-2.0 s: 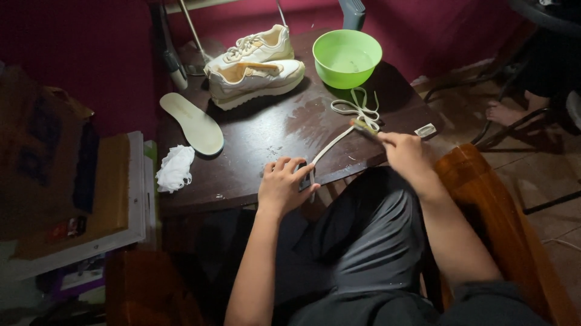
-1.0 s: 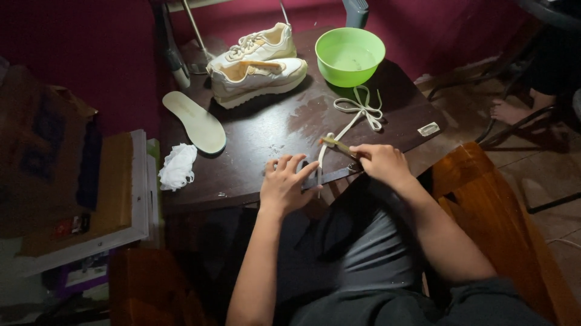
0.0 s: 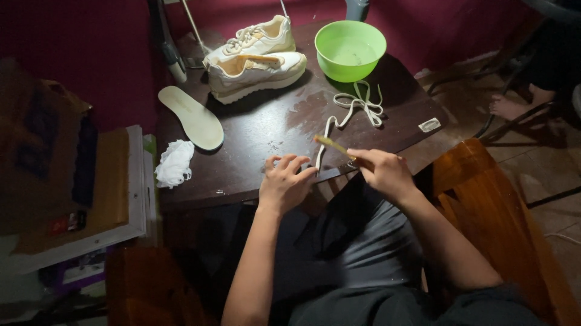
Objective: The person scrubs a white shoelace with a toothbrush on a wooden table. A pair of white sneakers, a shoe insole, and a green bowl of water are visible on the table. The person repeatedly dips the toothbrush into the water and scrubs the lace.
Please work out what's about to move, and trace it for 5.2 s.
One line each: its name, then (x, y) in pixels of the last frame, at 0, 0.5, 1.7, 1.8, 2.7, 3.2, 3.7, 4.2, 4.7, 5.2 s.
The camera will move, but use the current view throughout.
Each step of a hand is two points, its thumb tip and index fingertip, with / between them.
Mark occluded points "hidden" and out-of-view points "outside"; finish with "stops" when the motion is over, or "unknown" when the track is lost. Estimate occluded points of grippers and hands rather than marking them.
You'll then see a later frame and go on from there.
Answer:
yellow toothbrush: (338, 148) (337, 167) (337, 168) (347, 153) (376, 126) (366, 129) (345, 154) (360, 141) (342, 154) (341, 150)
right hand: (360, 166)/(350, 153) (369, 177)/(351, 166) (367, 178)/(352, 168) (373, 168)/(360, 160) (396, 137)/(384, 128) (382, 133)/(374, 128) (364, 155)/(355, 148) (376, 147)/(367, 142) (356, 158)/(349, 152) (361, 152)/(353, 146)

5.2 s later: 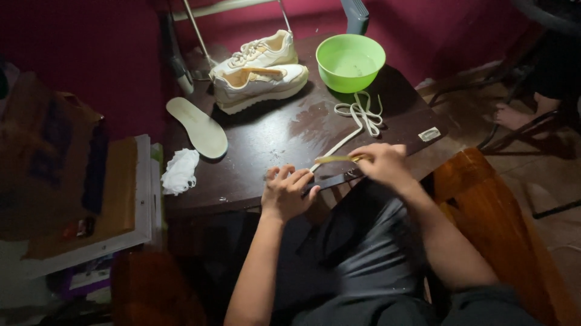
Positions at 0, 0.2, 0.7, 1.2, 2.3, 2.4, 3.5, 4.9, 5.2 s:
yellow toothbrush: (341, 158) (348, 152) (368, 133) (368, 135) (334, 162) (334, 162) (338, 160) (328, 166) (334, 150)
right hand: (362, 160)/(354, 154) (365, 152)/(358, 149) (385, 138)/(379, 135) (382, 141)/(375, 137) (351, 166)/(345, 159) (351, 166)/(346, 159) (355, 165)/(349, 158) (348, 171)/(339, 160) (351, 160)/(344, 151)

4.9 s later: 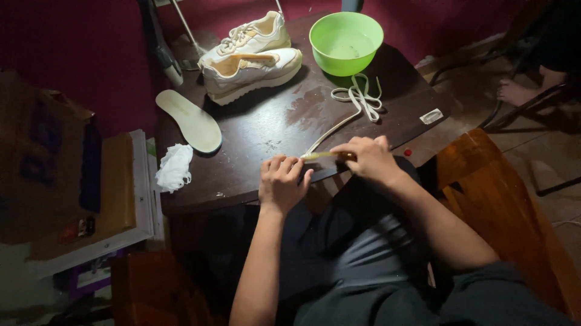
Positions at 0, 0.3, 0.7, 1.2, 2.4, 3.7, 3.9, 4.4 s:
yellow toothbrush: (327, 155) (333, 138) (326, 152) (345, 127) (363, 99) (351, 128) (342, 129) (336, 132)
white shoelace: (357, 112) (356, 111) (356, 111) (355, 111) (353, 112) (346, 106) (347, 103) (339, 107)
left hand: (310, 172)/(303, 162) (309, 172)/(303, 163) (310, 172)/(303, 163) (310, 172)/(303, 162) (310, 172)/(303, 165) (309, 173)/(305, 166) (312, 176)/(306, 165) (289, 187)/(291, 185)
right hand: (348, 159)/(338, 148) (351, 148)/(343, 139) (349, 153)/(339, 145) (356, 136)/(349, 129) (362, 119)/(366, 106) (369, 143)/(358, 135) (365, 144)/(351, 131) (359, 148)/(345, 137)

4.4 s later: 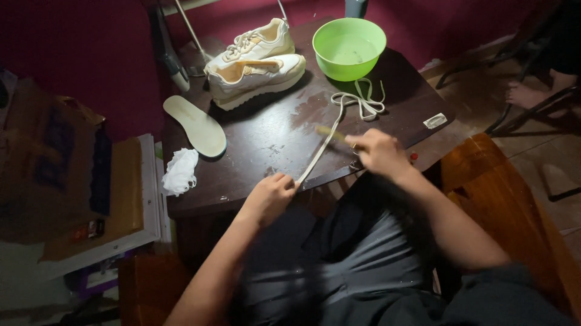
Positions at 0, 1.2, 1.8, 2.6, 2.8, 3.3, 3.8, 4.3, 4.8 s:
yellow toothbrush: (339, 137) (318, 164) (342, 144) (324, 162) (358, 124) (360, 125) (356, 120) (354, 130) (336, 138)
white shoelace: (341, 112) (354, 115) (355, 114) (356, 113) (353, 113) (356, 119) (351, 127) (356, 139) (350, 129)
left hand: (291, 192)/(293, 190) (286, 181)/(291, 178) (288, 183)/(293, 175) (289, 180)/(293, 177) (289, 181)/(292, 178) (282, 181)/(284, 182) (336, 178)/(315, 152) (301, 187)/(287, 165) (307, 179)/(290, 163)
right hand: (362, 153)/(347, 142) (350, 177)/(331, 162) (361, 165)/(347, 151) (354, 167)/(337, 156) (374, 135)/(361, 130) (382, 135)/(372, 125) (368, 131)/(364, 122) (363, 138)/(365, 135) (349, 146)/(340, 136)

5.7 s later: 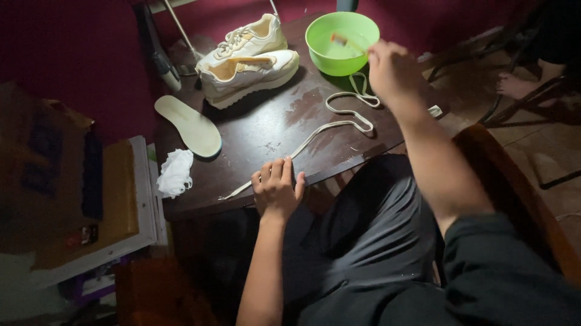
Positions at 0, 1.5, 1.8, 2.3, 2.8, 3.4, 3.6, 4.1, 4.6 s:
yellow toothbrush: (356, 46) (340, 127) (340, 125) (341, 127) (333, 128) (324, 143) (351, 119) (311, 157) (339, 132)
white shoelace: (340, 123) (337, 119) (336, 119) (337, 115) (340, 114) (342, 113) (334, 115) (342, 111) (340, 114)
right hand: (375, 54)/(370, 56) (360, 148)/(346, 135) (357, 144)/(338, 134) (359, 146)/(346, 136) (356, 152)/(336, 141) (352, 160)/(333, 148) (364, 138)/(349, 127) (337, 165)/(326, 153) (349, 146)/(344, 142)

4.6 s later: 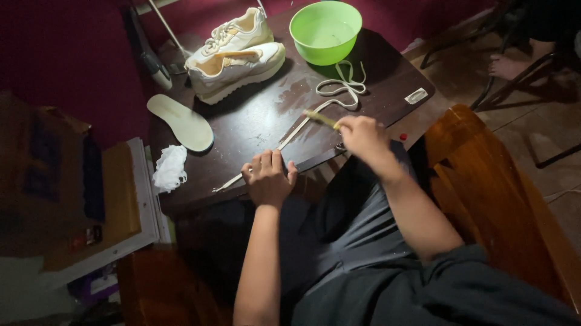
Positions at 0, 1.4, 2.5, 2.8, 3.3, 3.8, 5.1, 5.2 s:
yellow toothbrush: (329, 121) (306, 126) (299, 136) (345, 100) (337, 102) (347, 95) (317, 137) (314, 143)
white shoelace: (328, 103) (321, 108) (321, 109) (321, 109) (318, 111) (332, 105) (317, 111) (315, 113)
left hand: (291, 164)/(278, 152) (292, 165)/(279, 152) (293, 167)/(279, 154) (293, 167)/(278, 153) (294, 168)/(278, 153) (294, 165)/(283, 146) (312, 162)/(298, 147) (300, 167)/(298, 154)
right hand: (339, 134)/(334, 130) (317, 119)/(320, 117) (310, 127)/(314, 125) (351, 98)/(354, 97) (344, 101)/(347, 99) (358, 92)/(360, 90) (346, 148)/(327, 135) (344, 156)/(326, 143)

